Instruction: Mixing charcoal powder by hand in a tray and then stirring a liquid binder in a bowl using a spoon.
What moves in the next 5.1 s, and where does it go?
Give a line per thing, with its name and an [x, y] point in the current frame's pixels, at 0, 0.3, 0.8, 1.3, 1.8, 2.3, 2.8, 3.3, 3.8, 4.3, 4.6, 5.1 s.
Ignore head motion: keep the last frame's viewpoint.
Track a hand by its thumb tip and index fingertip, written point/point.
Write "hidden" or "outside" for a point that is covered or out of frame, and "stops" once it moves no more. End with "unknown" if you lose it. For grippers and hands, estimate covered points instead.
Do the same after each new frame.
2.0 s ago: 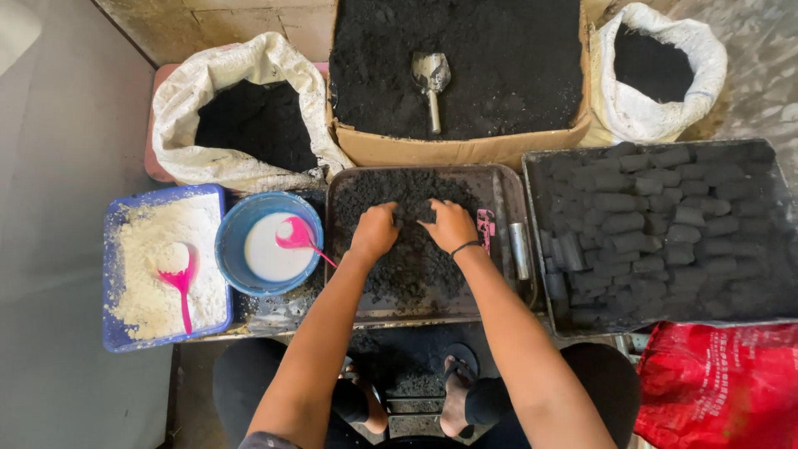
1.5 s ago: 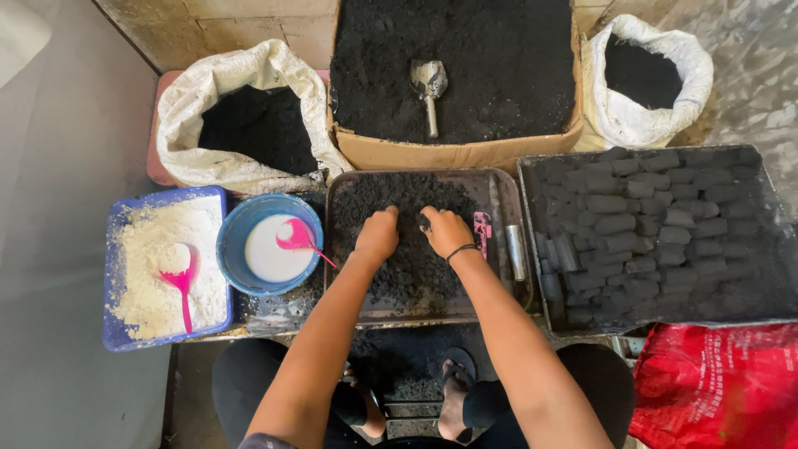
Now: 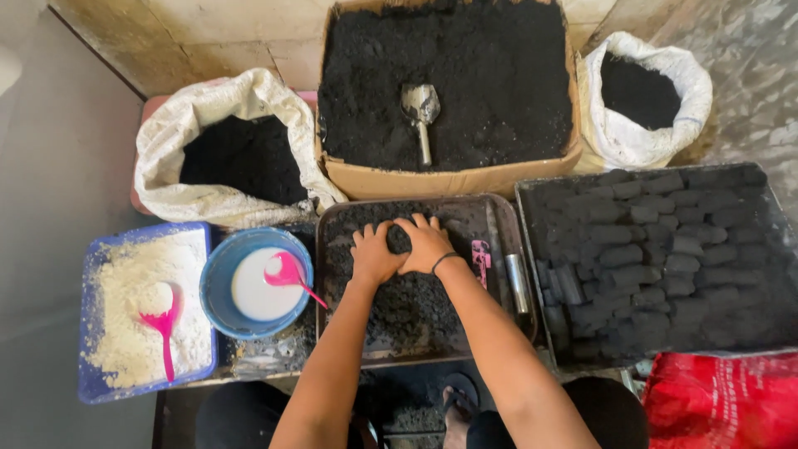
damp black charcoal mixture: [399, 268] [398, 271] [398, 273] [402, 278] stops
left hand: [410, 255]/[392, 226] [402, 255]/[388, 231] [378, 252]/[382, 230] [389, 262]/[389, 243] [385, 265]/[391, 236] [395, 259]/[390, 243] [408, 317]/[387, 251] [401, 316]/[384, 250] [390, 290]/[385, 247] [370, 255]/[376, 242] [383, 263]/[379, 241] [387, 255]/[383, 246]
right hand: [399, 273]/[396, 222] [398, 265]/[401, 228] [421, 250]/[409, 230] [424, 262]/[415, 244] [423, 264]/[410, 244] [412, 260]/[406, 237] [411, 282]/[402, 238] [420, 323]/[412, 248] [426, 287]/[415, 246] [436, 258]/[421, 238] [417, 267]/[417, 242] [415, 265]/[418, 252]

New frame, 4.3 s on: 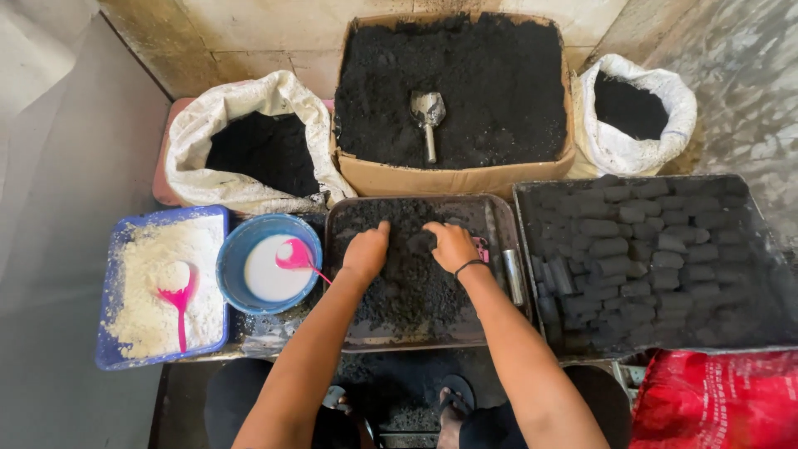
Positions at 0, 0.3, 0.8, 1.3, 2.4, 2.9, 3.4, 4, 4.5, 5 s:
left hand: [377, 243]/[383, 232] [390, 248]/[386, 229] [393, 243]/[389, 235] [389, 244]/[386, 240] [389, 218]/[386, 214] [397, 212]/[403, 207] [420, 263]/[400, 234] [406, 262]/[397, 239] [390, 251]/[396, 231] [392, 249]/[392, 239]
right hand: [438, 249]/[425, 231] [421, 252]/[422, 230] [419, 249]/[422, 239] [424, 246]/[424, 240] [428, 247]/[419, 229] [433, 243]/[430, 224] [409, 272]/[412, 229] [405, 266]/[410, 235] [431, 246]/[424, 231] [428, 251]/[421, 238]

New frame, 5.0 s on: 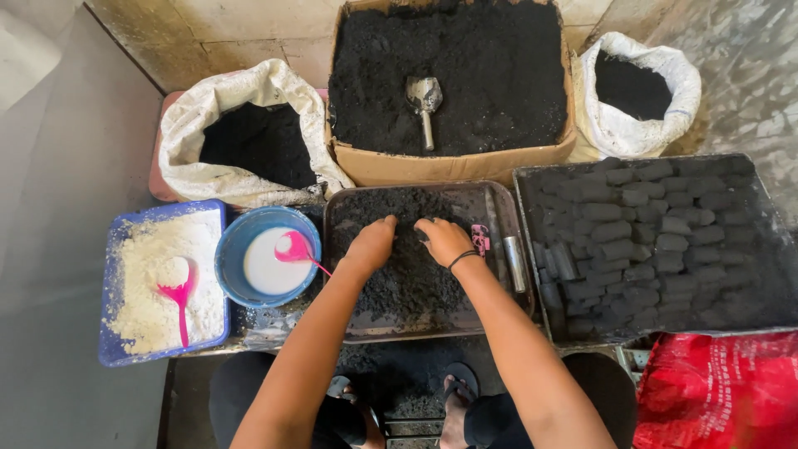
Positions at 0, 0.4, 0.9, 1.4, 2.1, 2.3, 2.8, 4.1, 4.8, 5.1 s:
left hand: [391, 239]/[390, 228] [396, 244]/[401, 217] [398, 337]/[366, 264] [394, 289]/[383, 235] [378, 262]/[387, 232] [378, 249]/[386, 230] [384, 250]/[384, 230] [402, 308]/[368, 243] [410, 282]/[394, 238] [415, 269]/[400, 238]
right hand: [427, 240]/[419, 227] [428, 234]/[417, 224] [438, 327]/[434, 255] [420, 290]/[416, 229] [430, 257]/[422, 231] [437, 244]/[426, 228] [438, 246]/[424, 227] [426, 304]/[443, 238] [421, 287]/[427, 237] [431, 268]/[430, 247]

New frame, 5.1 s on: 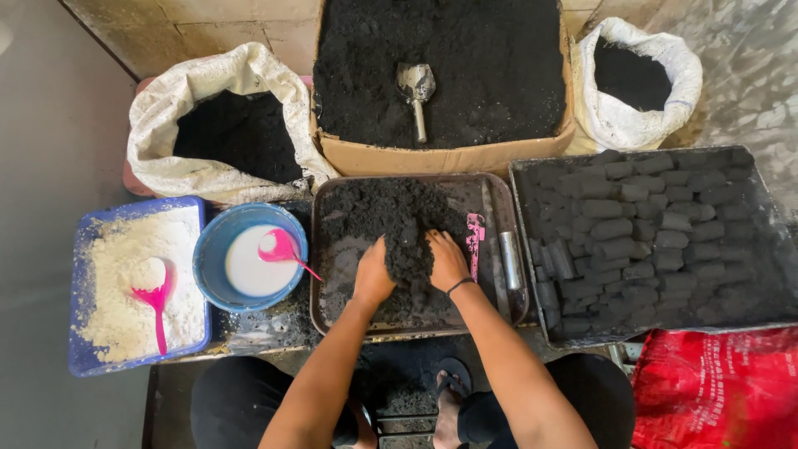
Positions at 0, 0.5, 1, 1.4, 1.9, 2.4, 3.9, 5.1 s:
left hand: [407, 267]/[392, 235] [370, 254]/[380, 229] [380, 244]/[382, 226] [386, 242]/[386, 217] [390, 321]/[368, 244] [395, 297]/[374, 247] [390, 244]/[388, 217] [411, 249]/[363, 199]
right hand: [424, 265]/[423, 243] [444, 246]/[431, 231] [432, 245]/[427, 230] [436, 239]/[424, 218] [441, 299]/[437, 227] [420, 302]/[436, 239] [417, 244]/[419, 222] [415, 270]/[433, 198]

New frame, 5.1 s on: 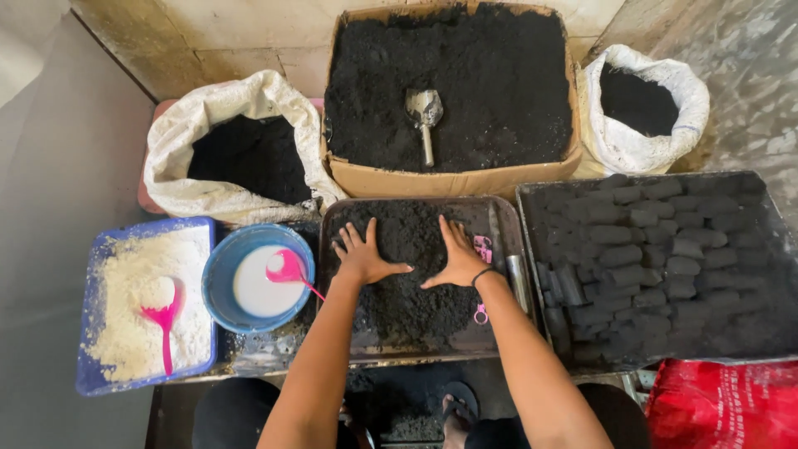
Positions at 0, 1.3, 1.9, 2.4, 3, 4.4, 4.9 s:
left hand: [417, 270]/[371, 218] [387, 255]/[392, 238] [402, 260]/[395, 244] [405, 250]/[403, 233] [404, 318]/[383, 247] [379, 266]/[388, 248] [392, 275]/[394, 245]
right hand: [421, 290]/[441, 219] [434, 256]/[433, 239] [426, 261]/[427, 243] [423, 249]/[425, 237] [431, 314]/[441, 232] [448, 267]/[432, 251] [438, 271]/[434, 242]

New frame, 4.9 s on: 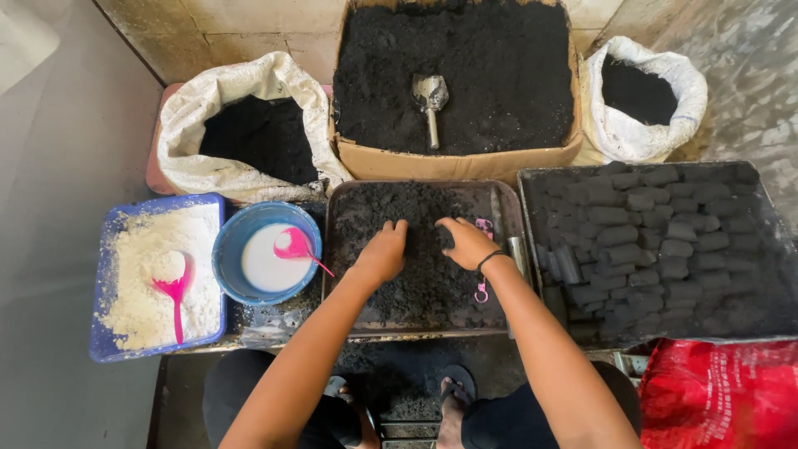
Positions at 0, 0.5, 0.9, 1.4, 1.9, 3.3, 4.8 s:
left hand: [398, 256]/[400, 228] [402, 244]/[406, 229] [420, 248]/[417, 224] [385, 192]/[381, 188] [404, 212]/[405, 200] [420, 244]/[418, 217] [393, 233]/[397, 222]
right hand: [443, 252]/[439, 225] [451, 245]/[438, 226] [439, 237]/[441, 228] [420, 197]/[423, 189] [401, 208]/[407, 200] [412, 235]/[413, 217] [426, 238]/[430, 221]

